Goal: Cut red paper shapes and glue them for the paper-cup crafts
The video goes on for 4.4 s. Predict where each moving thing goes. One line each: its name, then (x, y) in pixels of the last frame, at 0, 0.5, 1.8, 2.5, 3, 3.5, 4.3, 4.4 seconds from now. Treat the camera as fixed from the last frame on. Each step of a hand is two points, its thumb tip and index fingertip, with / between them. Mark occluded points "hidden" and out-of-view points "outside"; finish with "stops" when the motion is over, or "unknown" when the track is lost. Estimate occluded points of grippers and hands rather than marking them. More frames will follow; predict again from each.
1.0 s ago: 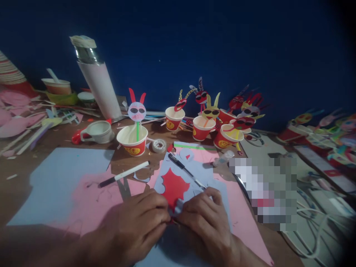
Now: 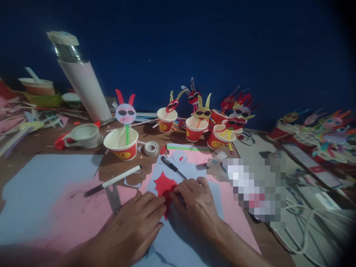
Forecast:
black gel pen: (174, 168) (174, 168) (180, 214) (185, 215) (197, 201) (189, 179) (178, 183) (178, 183)
left hand: (161, 220)/(170, 210) (165, 230)/(171, 207) (163, 231)/(168, 207) (167, 232)/(164, 217) unknown
right hand: (176, 190)/(178, 196) (213, 177)/(209, 179) (208, 209)/(206, 208) (197, 232)/(188, 216) (203, 203)/(191, 201) (185, 203)/(183, 176) (186, 206)/(182, 189) (182, 212)/(178, 205)

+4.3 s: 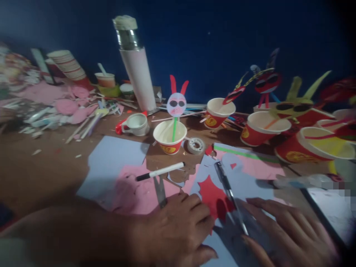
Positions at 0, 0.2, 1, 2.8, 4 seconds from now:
glue stick tube: (309, 182) (309, 182) (309, 182) (305, 182) (258, 228)
left hand: (219, 260)/(213, 225) (220, 265)/(209, 227) (215, 234)/(203, 224) (206, 228)/(210, 236) (200, 239)/(198, 243)
right hand: (245, 232)/(240, 207) (236, 235)/(230, 223) (240, 263)/(232, 260) (297, 188)/(291, 177) (272, 247)/(256, 221)

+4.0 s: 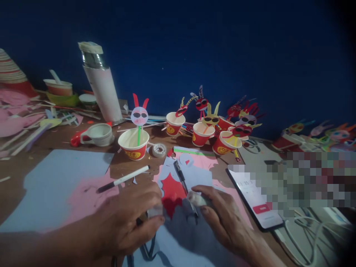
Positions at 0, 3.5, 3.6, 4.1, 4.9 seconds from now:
glue stick tube: (197, 199) (190, 203) (193, 207) (223, 193) (186, 197)
clear glue cap: (155, 213) (167, 204) (169, 206) (162, 239) hidden
left hand: (156, 216)/(156, 221) (193, 202)/(187, 204) (194, 206)/(189, 205) (173, 233)/(180, 234) (167, 227)/(166, 224)
right hand: (202, 206)/(196, 194) (209, 211)/(192, 216) (209, 227)/(192, 207) (222, 197)/(220, 188) (183, 200)/(179, 194)

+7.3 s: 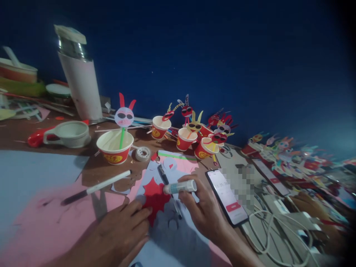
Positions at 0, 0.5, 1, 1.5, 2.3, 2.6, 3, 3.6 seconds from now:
glue stick tube: (181, 187) (171, 208) (201, 174) (193, 171) (198, 165) (194, 170) (185, 178) (185, 178)
small red paper circle: (152, 205) (148, 202) (140, 199) (127, 192) (128, 194) (125, 198) (124, 203) (120, 212)
left hand: (151, 231)/(154, 225) (135, 210)/(145, 199) (134, 200)/(130, 207) (127, 193)/(125, 196) (129, 194)/(123, 199) (124, 202)/(122, 199) (116, 212)/(121, 203) (110, 220)/(115, 211)
right hand: (183, 191)/(179, 186) (179, 199)/(169, 204) (196, 180)/(195, 173) (193, 168)/(191, 161) (190, 162)/(189, 159) (193, 161)/(192, 156) (164, 185)/(158, 185) (131, 210)/(126, 220)

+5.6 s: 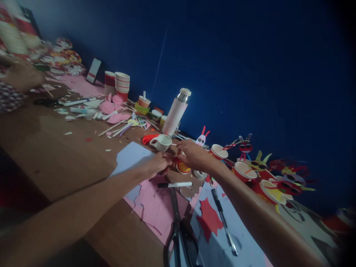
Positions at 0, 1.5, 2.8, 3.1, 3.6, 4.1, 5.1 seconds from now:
right hand: (179, 155)/(177, 156) (174, 158)/(174, 152) (201, 171)/(197, 163) (202, 170)/(197, 163) (193, 165)/(188, 160) (192, 164)/(187, 162) (190, 165)/(185, 162)

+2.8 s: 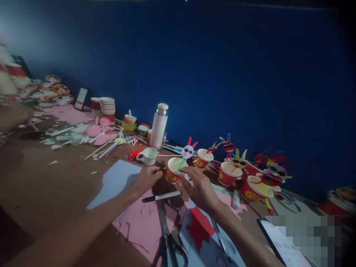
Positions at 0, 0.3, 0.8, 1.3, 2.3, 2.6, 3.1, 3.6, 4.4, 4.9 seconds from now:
left hand: (163, 171)/(161, 176) (162, 171)/(162, 173) (163, 172)/(162, 171) (162, 169)/(162, 172) (162, 170)/(163, 172) (163, 168)/(162, 172) (161, 172)/(164, 170) (162, 169)/(162, 171) (162, 170)/(163, 171) (158, 174)/(161, 166)
right hand: (182, 179)/(178, 172) (182, 177)/(177, 171) (175, 174)/(170, 170) (175, 173)/(170, 171) stops

